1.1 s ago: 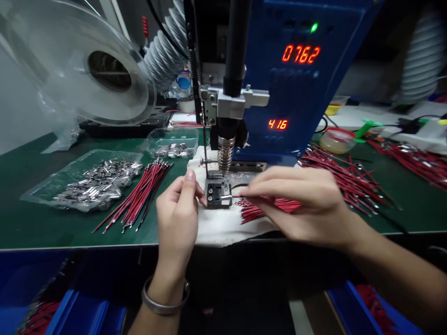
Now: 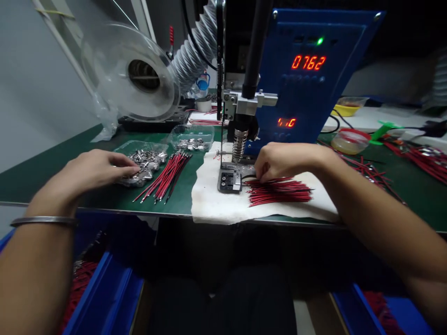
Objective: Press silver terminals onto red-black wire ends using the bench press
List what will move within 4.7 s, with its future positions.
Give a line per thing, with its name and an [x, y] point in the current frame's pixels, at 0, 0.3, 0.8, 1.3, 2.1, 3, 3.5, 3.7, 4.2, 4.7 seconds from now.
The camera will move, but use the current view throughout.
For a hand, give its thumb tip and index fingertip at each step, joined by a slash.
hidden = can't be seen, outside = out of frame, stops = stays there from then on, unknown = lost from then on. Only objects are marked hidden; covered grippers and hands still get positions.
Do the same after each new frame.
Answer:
red-black wire: hidden [277, 177] [269, 177] [274, 174] [261, 168] [249, 170] stops
small silver terminal: hidden hidden [221, 164] [225, 162] [223, 159] [233, 167] [234, 169] stops
left hand: [140, 171]/[129, 164] [136, 163]/[129, 166] [217, 158]/[214, 159] [226, 160]/[223, 162] [224, 157]/[222, 154] [232, 163]/[229, 162] [233, 166]/[231, 166] [233, 166]/[230, 167] [234, 167]/[232, 168] [235, 167]/[227, 172]
right hand: [265, 180]/[264, 184] [272, 176]/[272, 176] [270, 178]/[269, 180] [282, 191]/[278, 186] [258, 162]/[262, 171] [245, 172]/[242, 174] [244, 172]/[242, 172] [244, 172]/[244, 173] [245, 173]/[246, 174] [247, 173]/[247, 175]

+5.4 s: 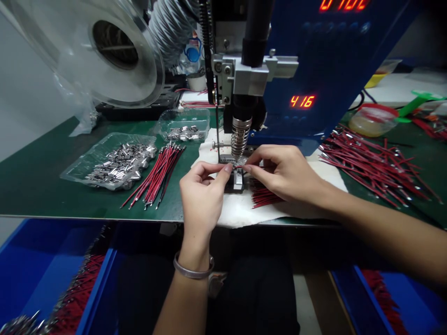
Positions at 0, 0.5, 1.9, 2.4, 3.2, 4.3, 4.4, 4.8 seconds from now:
red-black wire: [251, 167] [251, 168] [251, 166] [250, 168] [298, 178] hidden hidden hidden
left hand: [232, 166]/[226, 171] [233, 164]/[226, 171] [232, 165]/[226, 171] [233, 164]/[226, 170] [212, 162]/[209, 160] [142, 166]/[134, 164] [143, 164]/[133, 164] [163, 144]/[156, 142]
right hand: [248, 168]/[249, 170] [247, 168]/[248, 171] [247, 168]/[248, 171] [249, 170]/[248, 171] [307, 182]/[286, 181] unknown

